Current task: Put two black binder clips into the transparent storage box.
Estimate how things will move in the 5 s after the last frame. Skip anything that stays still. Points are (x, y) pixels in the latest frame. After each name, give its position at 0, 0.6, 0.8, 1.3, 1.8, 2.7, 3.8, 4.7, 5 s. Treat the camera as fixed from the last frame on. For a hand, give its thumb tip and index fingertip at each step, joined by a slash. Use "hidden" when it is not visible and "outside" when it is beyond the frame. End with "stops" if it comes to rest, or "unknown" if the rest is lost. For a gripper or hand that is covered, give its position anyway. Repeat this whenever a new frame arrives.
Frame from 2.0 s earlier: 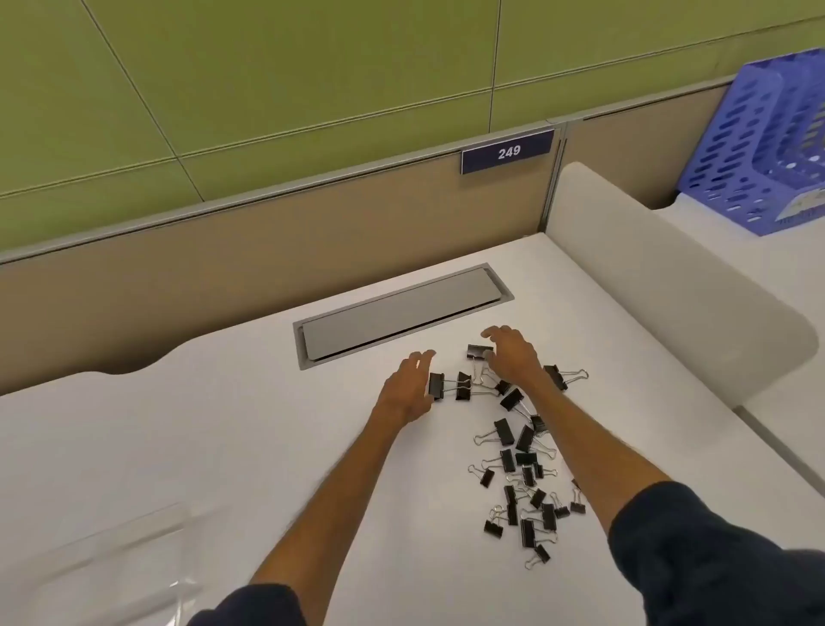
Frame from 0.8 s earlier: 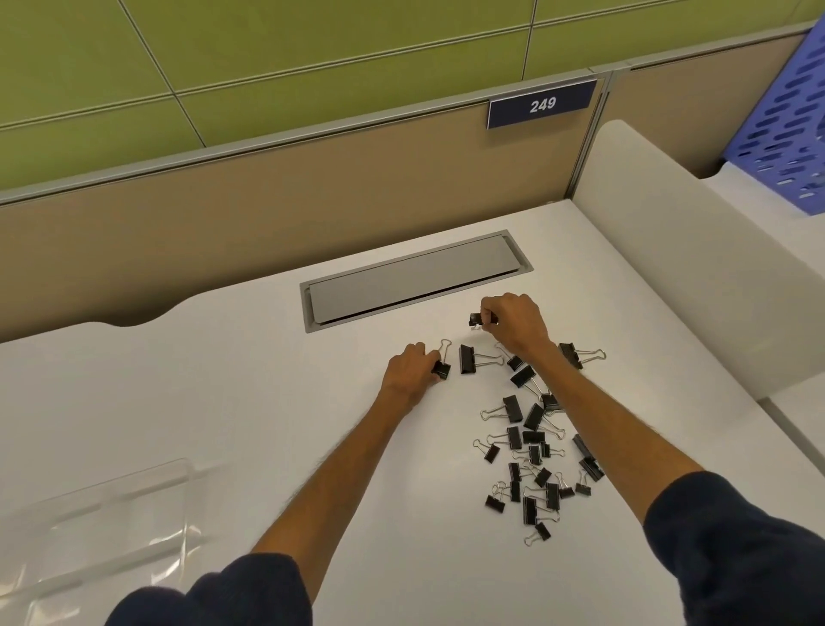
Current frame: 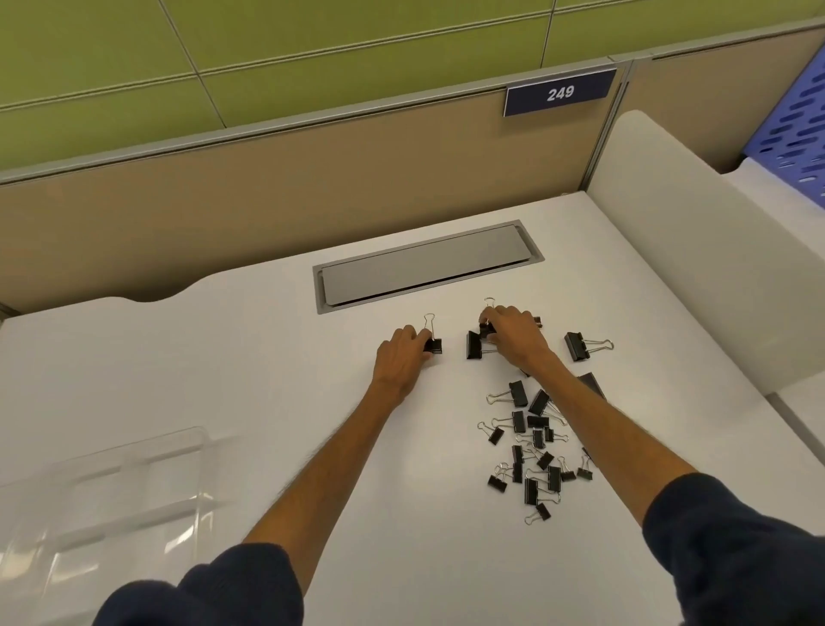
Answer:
large black binder clip: (433, 345) (333, 355) (272, 383) (109, 460) (49, 515) (74, 520) stops
large black binder clip: (487, 327) (382, 330) (320, 351) (158, 421) (74, 505) (83, 518) hidden (98, 517) (98, 517)
left hand: (426, 351)/(423, 339) (326, 360)/(326, 348) (263, 387)/(264, 373) (91, 468)/(100, 451) (37, 528)/(41, 506) (48, 524)/(68, 518) (146, 444)/(149, 428) (367, 403)/(381, 378) (416, 379)/(433, 357)
right hand: (491, 334)/(486, 320) (384, 340)/(381, 312) (326, 362)/(318, 332) (169, 428)/(154, 404) (79, 516)/(70, 494) (85, 515)/(90, 507) (231, 424)/(223, 413) (480, 366)/(483, 358) (530, 352)/(534, 344)

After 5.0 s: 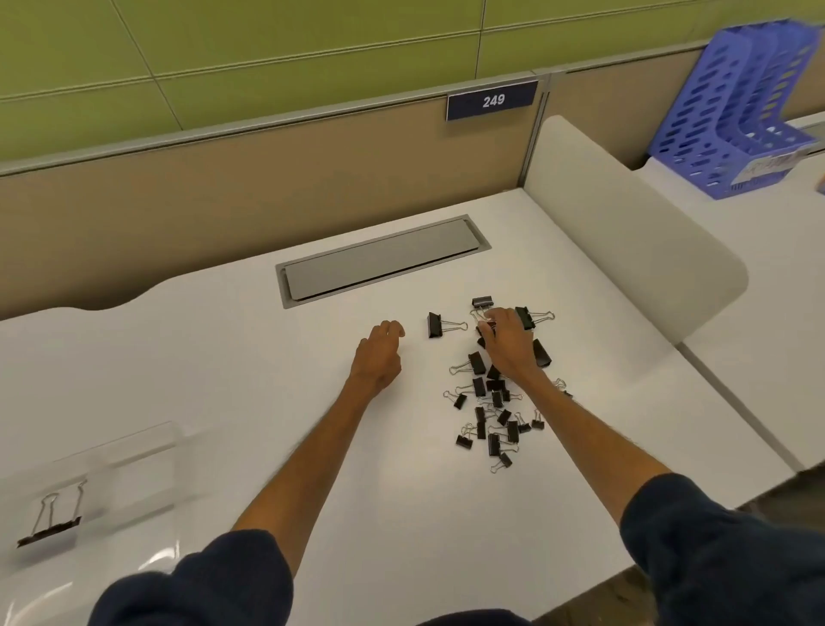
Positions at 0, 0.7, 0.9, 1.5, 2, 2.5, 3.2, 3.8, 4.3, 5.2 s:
large black binder clip: (436, 325) (448, 331) (455, 332) (457, 339) (432, 328) (323, 345) (110, 435) (10, 526) (16, 533) (31, 534)
large black binder clip: (526, 318) (520, 313) (518, 314) (514, 320) (473, 319) (373, 334) (171, 401) (45, 489) (44, 512) (72, 514)
left hand: (384, 356)/(399, 336) (436, 330)/(452, 313) (450, 332)/(446, 318) (453, 339)/(458, 325) (427, 337)/(432, 321) (318, 356)/(323, 338) (88, 445)/(109, 426) outside/(13, 504) outside/(24, 509) outside/(38, 515)
right hand: (484, 323)/(488, 317) (527, 324)/(520, 312) (525, 329)/(516, 317) (522, 335)/(507, 312) (475, 331)/(470, 303) (373, 344)/(368, 317) (172, 412)/(153, 392) (43, 506)/(11, 483) (45, 524)/(1, 507) (60, 510)/(8, 485)

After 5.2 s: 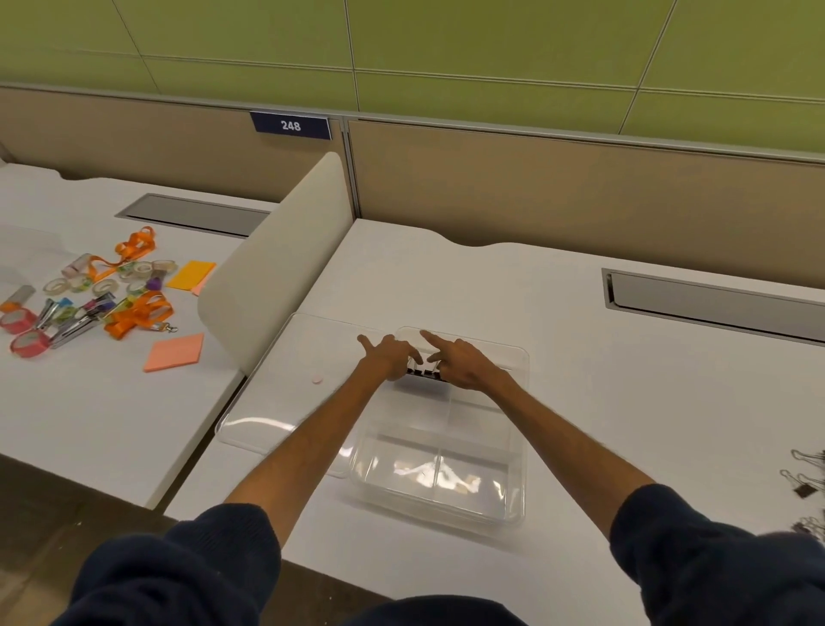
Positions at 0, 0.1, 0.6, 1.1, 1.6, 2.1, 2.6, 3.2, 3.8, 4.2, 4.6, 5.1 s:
large black binder clip: outside outside outside outside outside outside outside outside outside outside outside (824, 446)
left hand: (393, 362)/(419, 361) (388, 361)/(416, 358) (425, 338)/(436, 334) (531, 356)/(560, 332) (678, 410)/(686, 390) (797, 450)/(792, 431) outside outside outside outside (799, 449)/outside (787, 443)/(816, 431)
right hand: (448, 367)/(424, 332) (453, 364)/(430, 333) (497, 355)/(478, 331) (624, 392)/(607, 361) (777, 447)/(762, 415) outside outside outside outside outside outside outside

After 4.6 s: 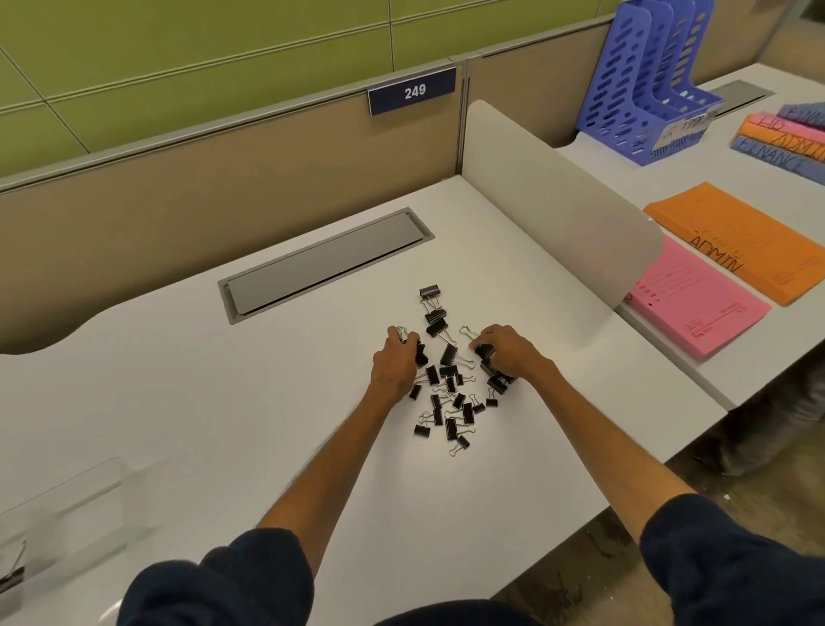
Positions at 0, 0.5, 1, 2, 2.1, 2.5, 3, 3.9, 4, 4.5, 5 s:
large black binder clip: (419, 351) (407, 349) (327, 356) (13, 525) outside outside outside outside stops
large black binder clip: (483, 350) (465, 336) (370, 337) (72, 477) (51, 500) (11, 565) (18, 566) (9, 572) stops
left hand: (396, 362)/(410, 341) (388, 364)/(401, 339) (316, 368)/(316, 349) outside outside outside outside outside/(17, 531) (21, 530)/(45, 512) (238, 448)/(241, 439) (365, 396)/(375, 377)
right hand: (500, 357)/(473, 349) (465, 346)/(459, 329) (364, 350)/(363, 331) (49, 503)/(48, 459) (25, 530)/(24, 487) outside outside/(8, 571) (101, 489)/(106, 479) (135, 472)/(138, 463) (323, 403)/(323, 392) (444, 365)/(430, 356)

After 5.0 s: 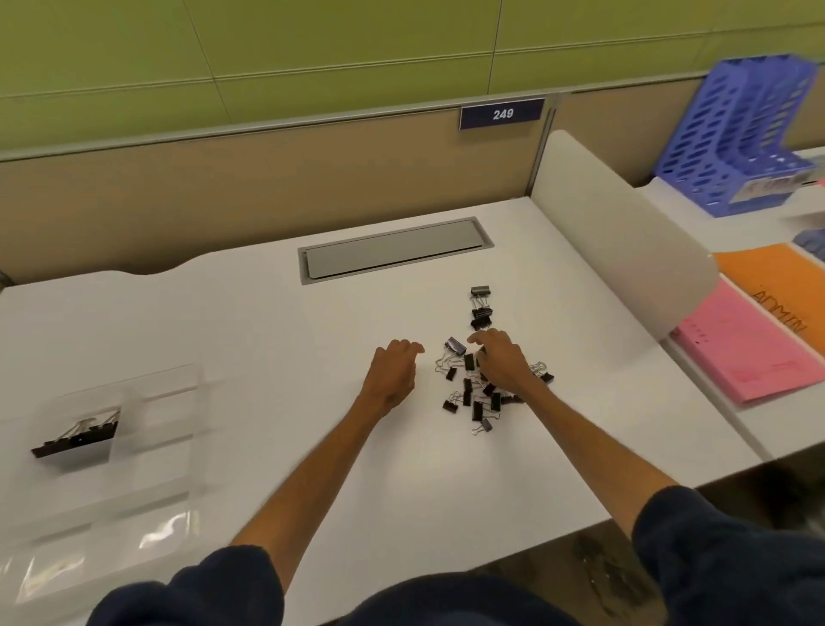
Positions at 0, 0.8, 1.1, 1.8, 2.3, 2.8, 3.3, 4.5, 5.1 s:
medium black binder clip: (455, 346) (459, 353) (451, 349) (436, 318) (385, 329) (303, 341) (224, 342) (154, 421) hidden
medium black binder clip: (485, 348) (488, 346) (489, 341) (489, 294) (445, 302) (365, 306) (276, 317) (176, 413) (171, 416)
left hand: (407, 362)/(418, 349) (447, 357)/(461, 342) (445, 352)/(447, 344) (438, 317)/(432, 317) (392, 324)/(386, 327) (304, 328)/(314, 335) (221, 336)/(230, 336) (139, 418)/(157, 413) (99, 423)/(128, 399)
right hand: (483, 353)/(471, 343) (497, 347)/(483, 335) (499, 343)/(487, 333) (492, 299)/(485, 286) (436, 303)/(447, 296) (355, 304)/(354, 306) (273, 322)/(272, 316) (174, 407)/(176, 408) (166, 409)/(165, 421)

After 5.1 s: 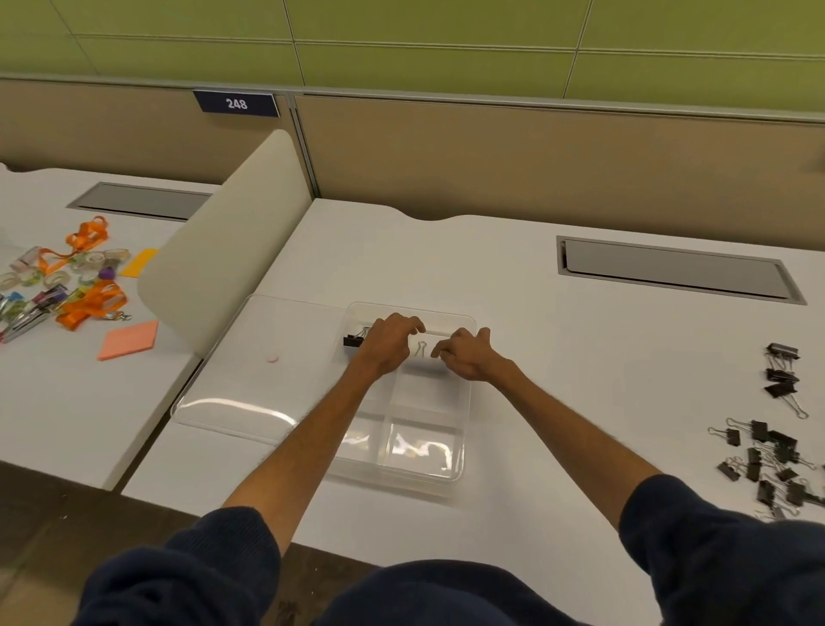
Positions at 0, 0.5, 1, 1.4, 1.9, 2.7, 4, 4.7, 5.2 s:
medium black binder clip: (780, 388) (780, 388) (780, 388) (780, 388) (763, 386) (737, 383) (671, 385) (622, 357) (499, 332)
medium black binder clip: (780, 376) (780, 376) (780, 376) (780, 376) (780, 376) (780, 376) (762, 397) (692, 368) (559, 339)
left hand: (398, 338)/(419, 327) (436, 335)/(449, 324) (526, 349)/(535, 343) (601, 366)/(606, 361) (694, 395)/(686, 380) (739, 393)/(756, 382) (683, 392)/(678, 378) (632, 363)/(628, 349) (504, 338)/(500, 327)
right hand: (446, 349)/(434, 356) (498, 333)/(481, 330) (603, 359)/(587, 352) (690, 381)/(676, 369) (792, 411)/(784, 393) (801, 409)/(787, 372) (771, 404)/(762, 386) (697, 378)/(686, 362) (560, 346)/(552, 335)

